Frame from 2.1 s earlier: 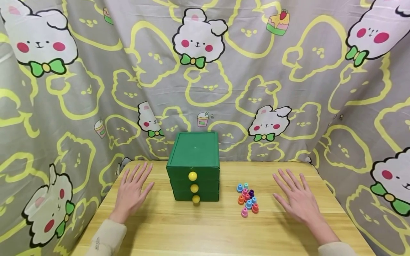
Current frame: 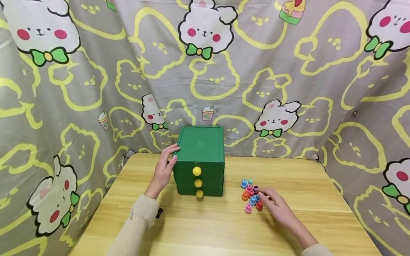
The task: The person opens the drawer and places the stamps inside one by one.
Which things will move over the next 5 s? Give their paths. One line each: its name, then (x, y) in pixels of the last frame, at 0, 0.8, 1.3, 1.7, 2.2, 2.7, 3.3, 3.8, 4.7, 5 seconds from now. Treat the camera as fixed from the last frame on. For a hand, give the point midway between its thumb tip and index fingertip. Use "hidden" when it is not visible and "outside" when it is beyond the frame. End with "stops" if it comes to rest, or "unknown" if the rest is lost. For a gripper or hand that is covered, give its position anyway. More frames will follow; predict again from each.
green plastic drawer cabinet: (200, 155) (205, 154) (209, 154) stops
green drawer with yellow knob: (198, 169) (205, 167) (208, 166) (208, 167) (208, 166) (208, 166) (208, 166) (208, 167) (207, 169) (207, 171)
left hand: (177, 153) (184, 152) stops
right hand: (258, 193) (229, 177) (217, 171) (209, 169) (204, 167) (204, 168) (204, 168) (204, 169) (204, 174) (203, 176)

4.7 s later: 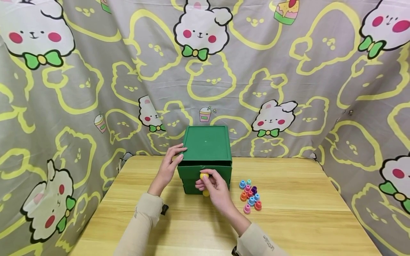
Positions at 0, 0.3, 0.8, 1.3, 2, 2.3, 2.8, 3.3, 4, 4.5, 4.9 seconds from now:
green drawer with yellow knob: (205, 171) (205, 172) (204, 175) (204, 178) (204, 181) (204, 183) (203, 186) (203, 189) stops
right hand: (201, 175) (201, 177) (200, 183) (200, 186) (200, 193) (199, 196) (199, 202) (198, 207) (198, 211) stops

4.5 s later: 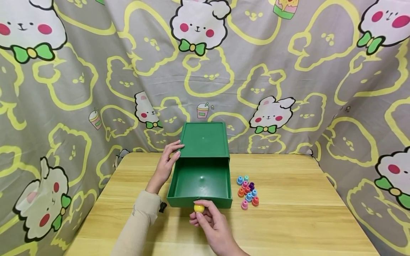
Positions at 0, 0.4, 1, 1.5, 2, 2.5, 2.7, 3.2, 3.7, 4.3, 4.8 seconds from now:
right hand: (195, 210) (195, 209) (211, 212) (247, 186) (260, 180) (259, 191) (258, 194) (256, 202) stops

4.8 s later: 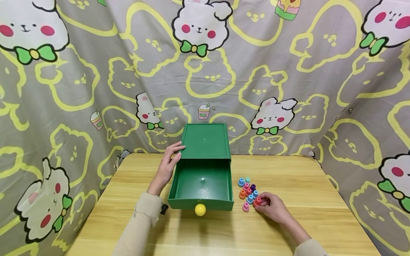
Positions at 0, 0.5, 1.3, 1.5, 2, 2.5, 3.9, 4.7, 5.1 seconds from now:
red stamp: (258, 202) (260, 197) (258, 184) (255, 182) (247, 173) (236, 168) (199, 166) (191, 167) (189, 172)
right hand: (258, 206) (260, 202) (257, 188) (255, 185) (247, 177) (235, 173) (197, 170) (190, 172) (188, 178)

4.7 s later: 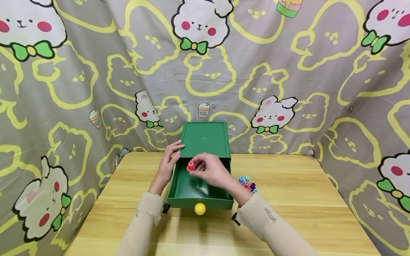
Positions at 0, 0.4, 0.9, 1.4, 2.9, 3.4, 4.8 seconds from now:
red stamp: (191, 166) (190, 171) (190, 175) (191, 177) stops
right hand: (190, 171) (188, 177) (188, 179) (189, 182) (194, 177) (224, 167) (257, 192)

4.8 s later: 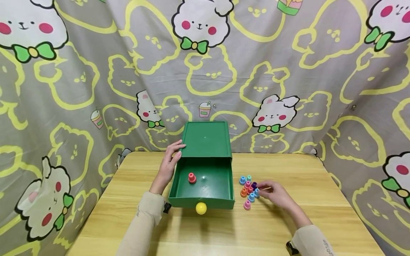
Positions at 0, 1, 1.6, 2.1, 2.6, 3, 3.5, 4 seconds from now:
light blue stamp: (257, 192) (257, 190) (261, 186) (260, 183) (255, 177) (248, 174) (237, 172) (234, 168)
right hand: (258, 192) (257, 194) (260, 189) (260, 185) (255, 178) (247, 175) (237, 174) (234, 169)

